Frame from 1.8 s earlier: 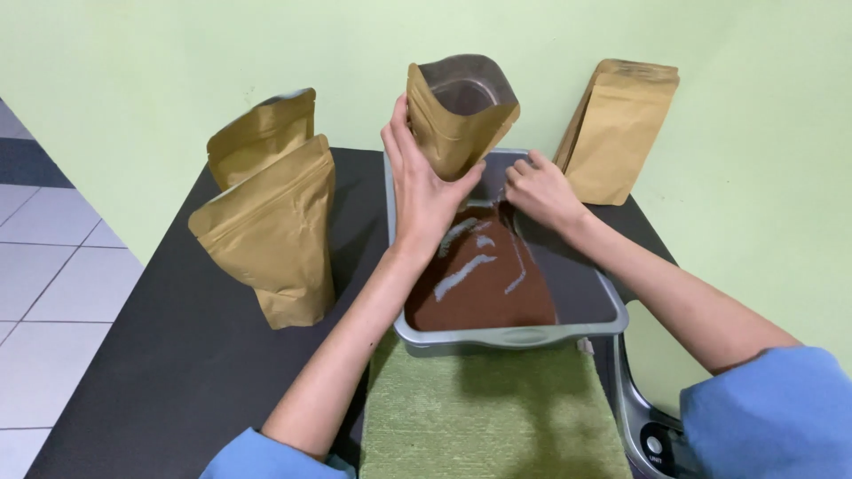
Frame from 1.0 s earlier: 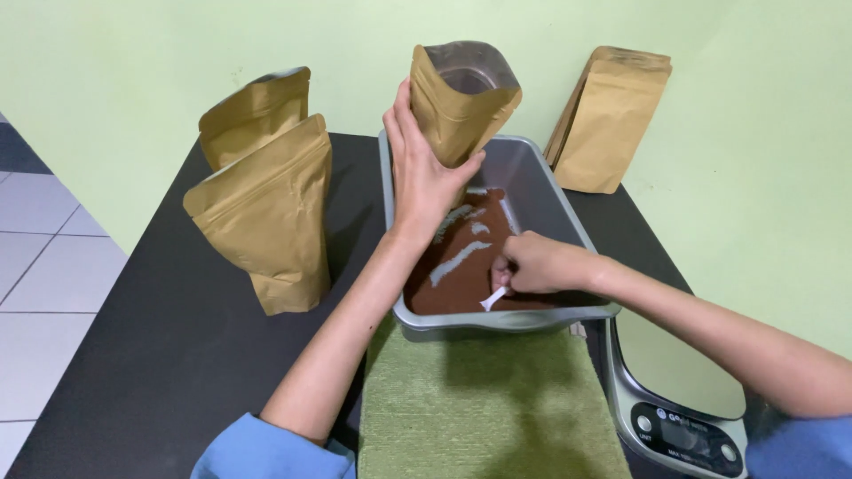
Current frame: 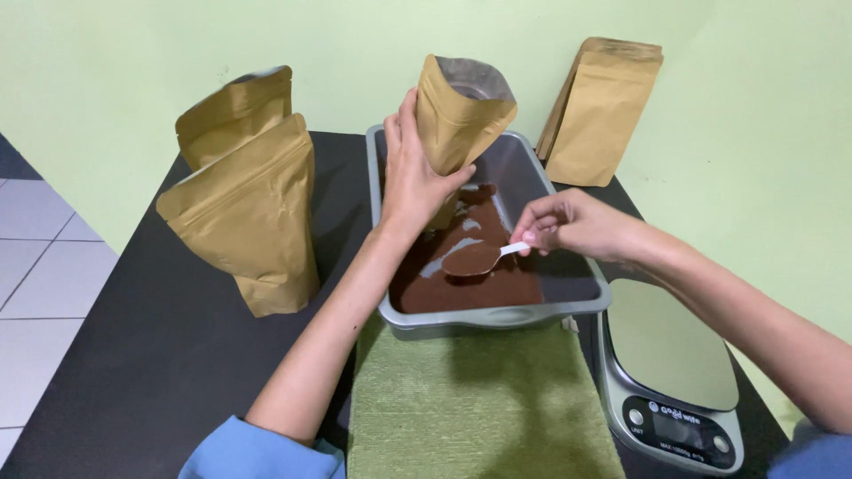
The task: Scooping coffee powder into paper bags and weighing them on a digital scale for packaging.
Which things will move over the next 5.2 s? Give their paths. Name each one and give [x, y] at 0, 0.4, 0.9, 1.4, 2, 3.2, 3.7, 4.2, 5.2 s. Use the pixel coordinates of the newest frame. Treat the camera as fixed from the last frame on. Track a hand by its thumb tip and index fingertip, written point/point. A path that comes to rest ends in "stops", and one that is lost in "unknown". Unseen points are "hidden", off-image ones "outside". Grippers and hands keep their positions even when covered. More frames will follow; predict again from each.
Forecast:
open brown paper pouch: [457, 133] [466, 141] [477, 149] [436, 108] [435, 100] [456, 141] [465, 147] [461, 145] [442, 97]
white plastic spoon: [495, 255] [587, 130] [515, 117] [514, 208] [448, 279] [524, 238] [560, 94] [491, 92] [432, 254]
left hand: [476, 171]/[416, 87] [481, 181]/[432, 98] [490, 188]/[445, 97] [466, 138]/[381, 74] [464, 133]/[380, 68] [475, 177]/[421, 88] [479, 182]/[434, 97] [478, 179]/[427, 94] [475, 125]/[375, 58]
right hand: [523, 241]/[514, 249] [641, 133]/[623, 136] [537, 102]/[520, 110] [562, 223]/[546, 218] [467, 268]/[469, 278] [556, 228]/[546, 234] [611, 94]/[600, 109] [529, 75]/[515, 81] [454, 246]/[446, 253]

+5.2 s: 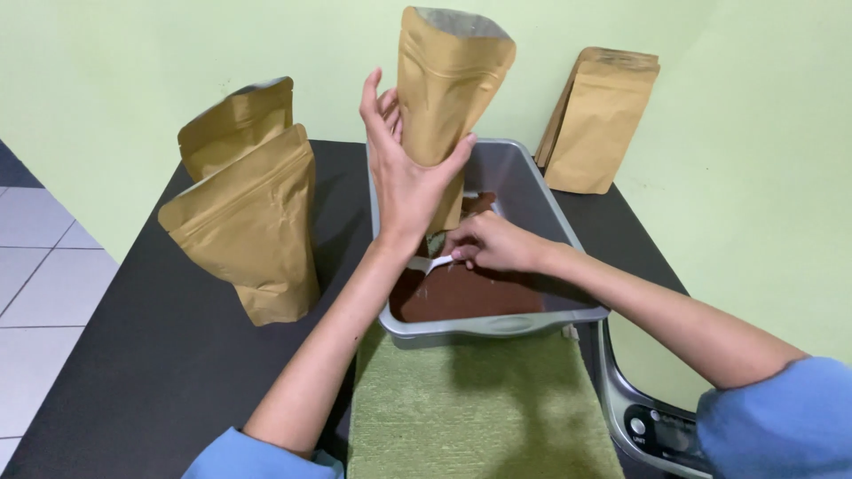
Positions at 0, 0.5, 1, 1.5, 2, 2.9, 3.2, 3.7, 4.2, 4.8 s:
open brown paper pouch: [442, 109] [459, 136] [461, 146] [470, 153] [479, 163] [428, 102] [425, 97] [419, 90] [426, 94] [437, 102]
white plastic spoon: [433, 262] [458, 310] [479, 280] [588, 149] [518, 132] [483, 194] [475, 199] [441, 185] [435, 255] [480, 201]
left hand: [475, 137]/[376, 71] [482, 173]/[416, 89] [481, 182]/[425, 98] [479, 187]/[443, 105] [487, 199]/[458, 110] [458, 132]/[375, 72] [455, 123]/[364, 70] [453, 118]/[356, 69] [456, 122]/[362, 70] [464, 133]/[382, 72]
right hand: [454, 254]/[446, 261] [457, 301]/[460, 311] [503, 269]/[494, 273] [635, 146]/[621, 156] [563, 129]/[532, 128] [512, 216]/[500, 200] [505, 202]/[501, 200] [469, 189]/[458, 188] [467, 246]/[463, 253] [508, 213]/[497, 204]

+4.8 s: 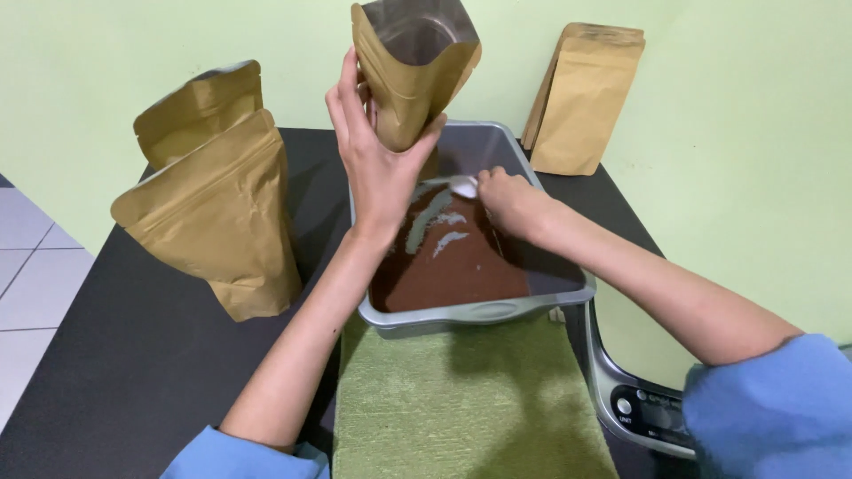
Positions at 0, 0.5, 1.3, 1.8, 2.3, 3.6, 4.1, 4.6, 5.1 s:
open brown paper pouch: [413, 82] [420, 86] [439, 110] [453, 135] [449, 145] [449, 140] [416, 95] [419, 96] [441, 125]
white plastic spoon: [467, 188] [495, 217] [441, 291] [449, 299] [483, 246] [546, 62] [462, 207] [425, 276] [448, 295]
left hand: [443, 115]/[352, 52] [447, 121]/[362, 54] [459, 141]/[392, 65] [471, 172]/[418, 86] [469, 183]/[418, 94] [468, 171]/[418, 105] [451, 129]/[358, 66] [453, 132]/[363, 67] [465, 161]/[401, 85]
right hand: [496, 199]/[485, 190] [511, 250]/[508, 233] [459, 283]/[449, 296] [460, 288]/[444, 298] [517, 233]/[500, 241] [595, 87]/[580, 76] [489, 227]/[487, 217] [438, 266]/[441, 271] [456, 283]/[449, 296]

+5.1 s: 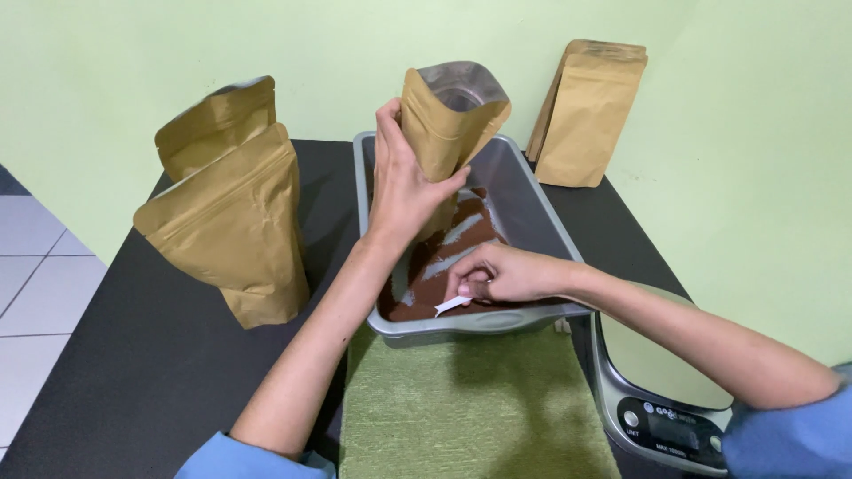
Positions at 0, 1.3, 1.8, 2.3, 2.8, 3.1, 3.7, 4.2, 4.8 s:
open brown paper pouch: [446, 138] [472, 173] [443, 146] [436, 145] [433, 143] [435, 141] [438, 144] [436, 148] [453, 160]
white plastic spoon: [451, 305] [539, 137] [564, 93] [477, 194] [538, 286] [518, 299] [442, 306] [466, 278] [570, 112]
left hand: [469, 174]/[408, 101] [479, 210]/[456, 137] [464, 176]/[413, 114] [460, 177]/[401, 104] [461, 169]/[402, 112] [460, 168]/[401, 112] [462, 171]/[405, 114] [462, 179]/[403, 107] [472, 189]/[427, 124]
right hand: [459, 293]/[452, 305] [581, 125]/[565, 147] [615, 94]/[604, 93] [497, 186]/[499, 194] [543, 271]/[550, 257] [542, 271]/[522, 288] [460, 291]/[436, 307] [502, 262]/[486, 267] [628, 111]/[608, 115]

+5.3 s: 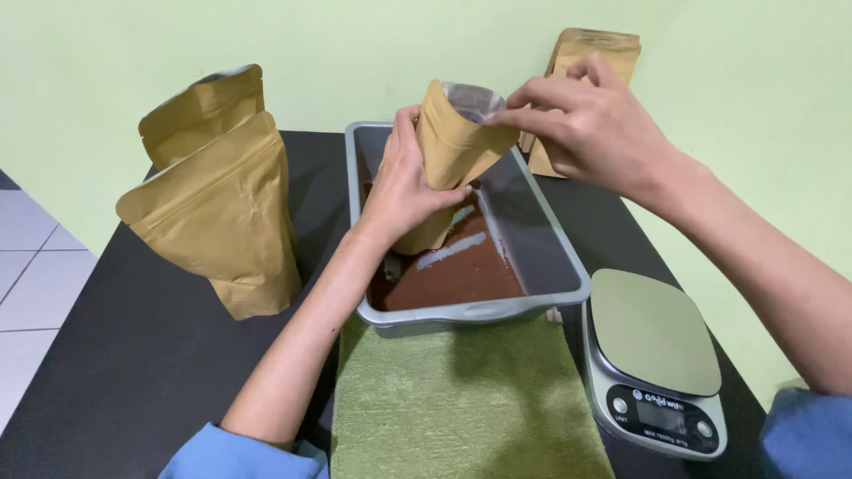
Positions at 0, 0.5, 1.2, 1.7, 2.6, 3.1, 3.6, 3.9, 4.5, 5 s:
open brown paper pouch: [455, 154] [405, 113] [390, 100] [384, 97] [376, 92] [377, 89] [380, 93] stops
white plastic spoon: [490, 118] [483, 173] [444, 189] [436, 202] [428, 182] [418, 253] [468, 177] [487, 193] [469, 178] [475, 161]
left hand: [473, 189]/[431, 116] [443, 136]/[364, 87] [434, 127]/[336, 72] [427, 122]/[324, 72] [423, 115]/[320, 81] [423, 116]/[321, 85] stops
right hand: [545, 107]/[488, 114] [516, 191]/[505, 190] [468, 207]/[461, 195] [444, 208]/[437, 207] [444, 176]/[434, 183] [445, 242]/[423, 249] [487, 166]/[487, 172] [504, 179]/[513, 178] [492, 180]/[489, 180] [488, 156]/[494, 161]

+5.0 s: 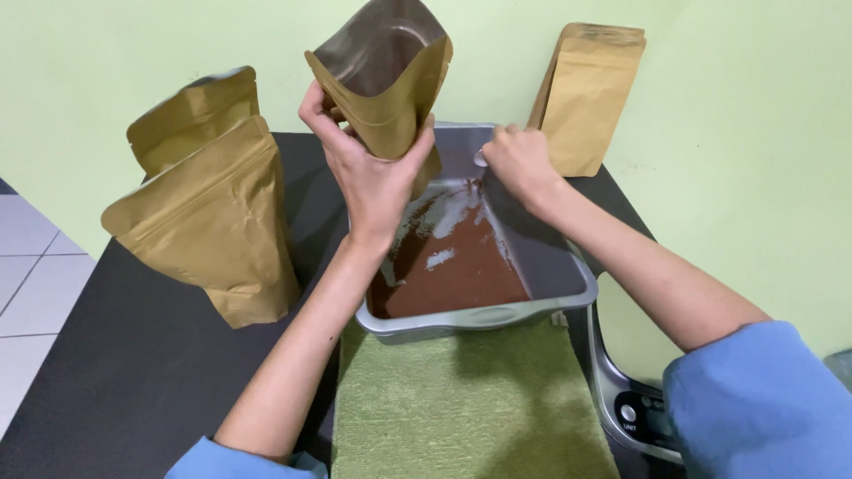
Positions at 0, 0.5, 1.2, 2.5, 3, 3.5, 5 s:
open brown paper pouch: [386, 96] [386, 93] [386, 94] [400, 114] [408, 123] [405, 119] [429, 165]
white plastic spoon: [481, 160] [474, 182] [470, 181] [454, 245] [479, 254] [450, 255] [448, 294]
left hand: [432, 118]/[331, 81] [432, 117]/[331, 81] [433, 120]/[334, 82] [439, 127]/[350, 87] [446, 138]/[360, 86] [447, 139]/[356, 73] [468, 170]/[397, 79]
right hand: [494, 154]/[500, 159] [494, 176]/[494, 183] [501, 190]/[496, 197] [503, 255]/[474, 250] [518, 257]/[514, 265] [483, 267]/[475, 255] [456, 286]/[444, 292]

